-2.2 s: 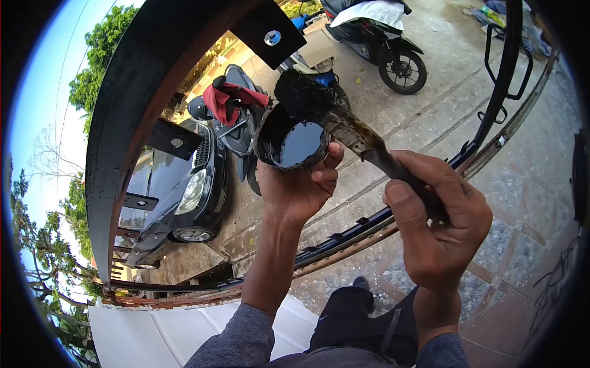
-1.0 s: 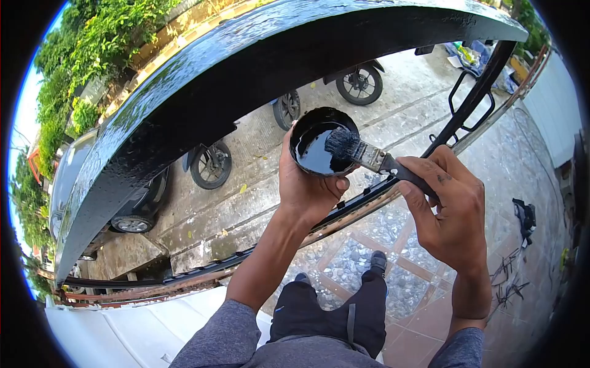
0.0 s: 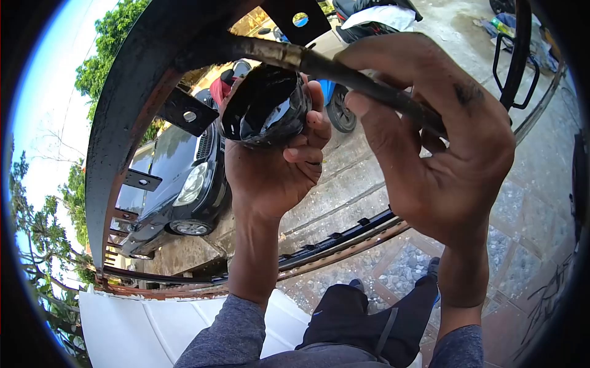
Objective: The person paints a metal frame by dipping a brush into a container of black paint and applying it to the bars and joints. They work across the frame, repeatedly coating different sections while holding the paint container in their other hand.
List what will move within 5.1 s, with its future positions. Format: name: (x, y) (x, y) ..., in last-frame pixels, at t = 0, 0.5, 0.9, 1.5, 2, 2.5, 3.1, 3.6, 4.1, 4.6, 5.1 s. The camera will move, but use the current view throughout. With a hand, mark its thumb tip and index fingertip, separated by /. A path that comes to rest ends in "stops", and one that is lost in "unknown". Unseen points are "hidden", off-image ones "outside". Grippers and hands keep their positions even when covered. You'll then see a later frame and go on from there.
small black paint container: (264, 106) (271, 102) (277, 102) (285, 113) (283, 116) (256, 125) (255, 133) (249, 135) (234, 148) (247, 154) (284, 195)
paintbrush with dark handle: (309, 63) (391, 31) (432, 23) (431, 60) (369, 62) (304, 79) (212, 175) (219, 151) (320, 114) (316, 200) (267, 218)
left hand: (234, 98)/(305, 77) (253, 93)/(307, 73) (257, 92)/(311, 74) (267, 101)/(319, 89) (262, 103)/(310, 91) (249, 113)/(293, 104) (237, 119)/(286, 107) (227, 127)/(270, 111) (220, 139)/(261, 123) (234, 144)/(273, 133) (256, 164)/(297, 170)
right hand: (368, 98)/(362, 62) (418, 78)/(416, 45) (442, 68)/(444, 40) (425, 97)/(441, 72) (366, 114)/(380, 82) (310, 132)/(330, 98) (268, 224)/(247, 180) (239, 214)/(246, 171) (331, 172)/(343, 128) (335, 245)/(343, 219) (283, 245)/(303, 208)

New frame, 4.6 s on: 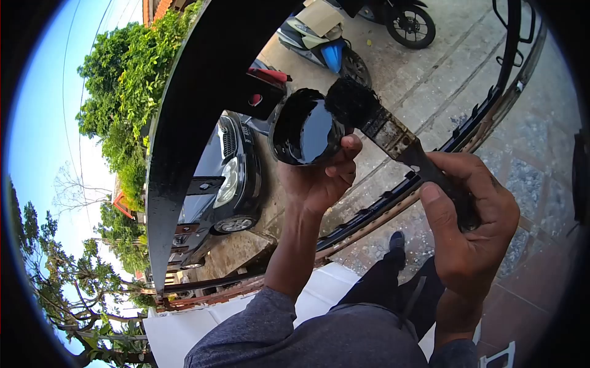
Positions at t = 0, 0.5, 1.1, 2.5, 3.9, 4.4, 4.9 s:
small black paint container: (307, 128) (359, 158) (325, 145) (295, 132) (304, 125) stops
paintbrush with dark handle: (406, 151) (380, 175) (354, 188) (312, 134) (390, 93) (416, 81) (269, 178)
left hand: (290, 122)/(328, 102) (320, 136)/(367, 130) (300, 137)/(342, 118) (283, 116)/(321, 100) (287, 119)/(327, 109) (288, 118)/(324, 101) (290, 115)/(325, 99)
right hand: (433, 187)/(432, 163) (417, 190)/(421, 153) (389, 221)/(377, 183) (354, 170)/(348, 130) (430, 145)/(404, 112) (421, 120)/(404, 80) (301, 191)/(288, 175)

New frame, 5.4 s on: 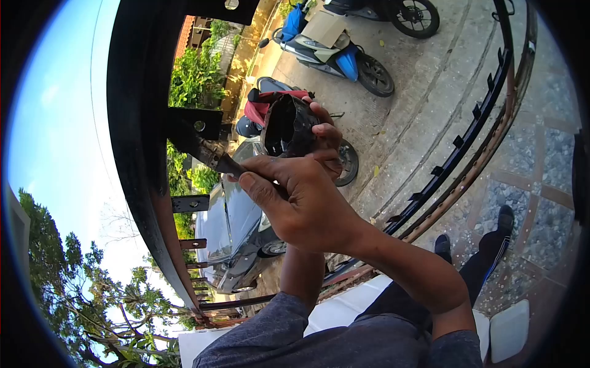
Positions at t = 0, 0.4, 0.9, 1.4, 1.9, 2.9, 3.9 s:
small black paint container: (289, 127) (297, 123) (296, 123) (296, 123) (303, 90) (337, 81) (362, 52)
paintbrush with dark handle: (221, 160) (289, 24) (249, 29) (264, 28) (219, 79) hidden hidden
left hand: (273, 127)/(302, 99) (280, 121)/(310, 101) (289, 113)/(319, 92) (291, 112)/(320, 92) (298, 119)/(327, 100) (319, 76)/(353, 57) (346, 51)/(373, 25)
right hand: (246, 181)/(244, 186) (317, 58)/(300, 71) (277, 54)/(274, 84) (311, 34)/(305, 54) (265, 108)/(283, 135) unknown

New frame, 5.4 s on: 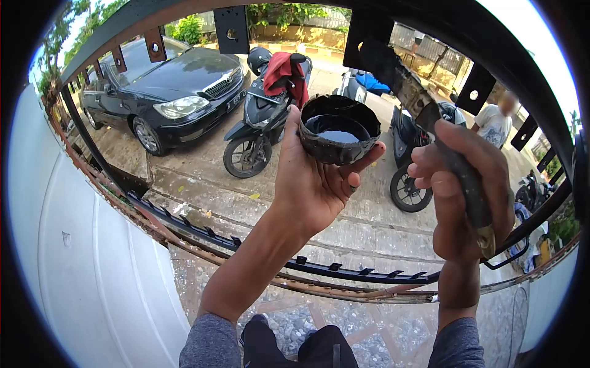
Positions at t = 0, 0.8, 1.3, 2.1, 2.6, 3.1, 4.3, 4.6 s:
small black paint container: (338, 130) (323, 141) (293, 142) (268, 119) (274, 109) (231, 111) (183, 102) (176, 103)
paintbrush with dark handle: (433, 124) (467, 138) (450, 116) (295, 102) (385, 94) (232, 70) (143, 71) (151, 70)
left hand: (289, 109)/(351, 114) (274, 122)/(335, 126) (245, 127)/(306, 121) (222, 109)/(281, 103) (223, 97)/(285, 90) (192, 105)/(239, 93) (156, 104)/(189, 85) (151, 100)/(184, 86)
right hand: (440, 166)/(441, 121) (440, 176)/(432, 152) (427, 150)/(422, 118) (317, 152)/(278, 123) (371, 129)/(363, 84) (253, 117)/(205, 91) (140, 80)/(138, 70) (151, 74)/(152, 63)

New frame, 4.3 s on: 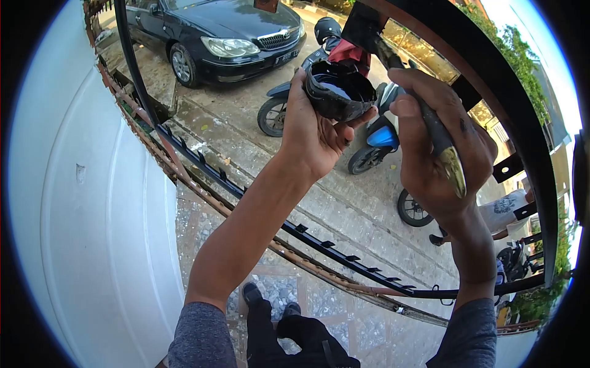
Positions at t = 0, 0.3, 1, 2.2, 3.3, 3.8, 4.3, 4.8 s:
small black paint container: (339, 91) (336, 90) (342, 82) (343, 91) (341, 88) (351, 102) (371, 118) (385, 170)
paintbrush with dark handle: (415, 97) (412, 94) (400, 84) (393, 98) (418, 82) (427, 147) (489, 168) (479, 206)
left hand: (299, 71)/(352, 76) (299, 67)/(351, 78) (299, 59)/(353, 72) (307, 74)/(355, 78) (303, 66)/(356, 76) (307, 78)/(359, 87) (344, 92)/(385, 105) (343, 134)/(394, 152)
right hand: (402, 100)/(395, 77) (420, 107)/(412, 84) (415, 87)/(404, 59) (387, 107)/(386, 85) (414, 101)/(413, 79) (422, 178)/(430, 147) (469, 196)/(481, 181) (486, 213)/(488, 199)

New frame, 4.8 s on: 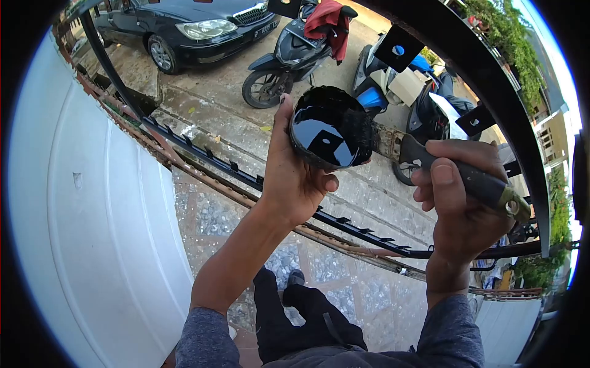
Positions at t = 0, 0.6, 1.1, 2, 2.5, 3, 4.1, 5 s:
small black paint container: (331, 128) (330, 129) (339, 116) (339, 55) (347, 63) (372, 82) (391, 98) (354, 76)
paintbrush with dark handle: (426, 159) (391, 158) (408, 159) (413, 91) (447, 136) (430, 153) (428, 161) (372, 129)
left hand: (281, 100)/(341, 109) (281, 100)/(335, 113) (291, 88)/(341, 97) (290, 31)/(352, 43) (302, 37)/(361, 51) (335, 55)/(389, 76) (370, 68)/(413, 95) (323, 52)/(367, 68)
right hand: (436, 167)/(438, 151) (392, 180)/(395, 159) (411, 182)/(412, 159) (404, 121)/(415, 94) (430, 160)/(445, 147) (407, 178)/(425, 167) (416, 185)/(431, 172) (358, 162)/(375, 148)

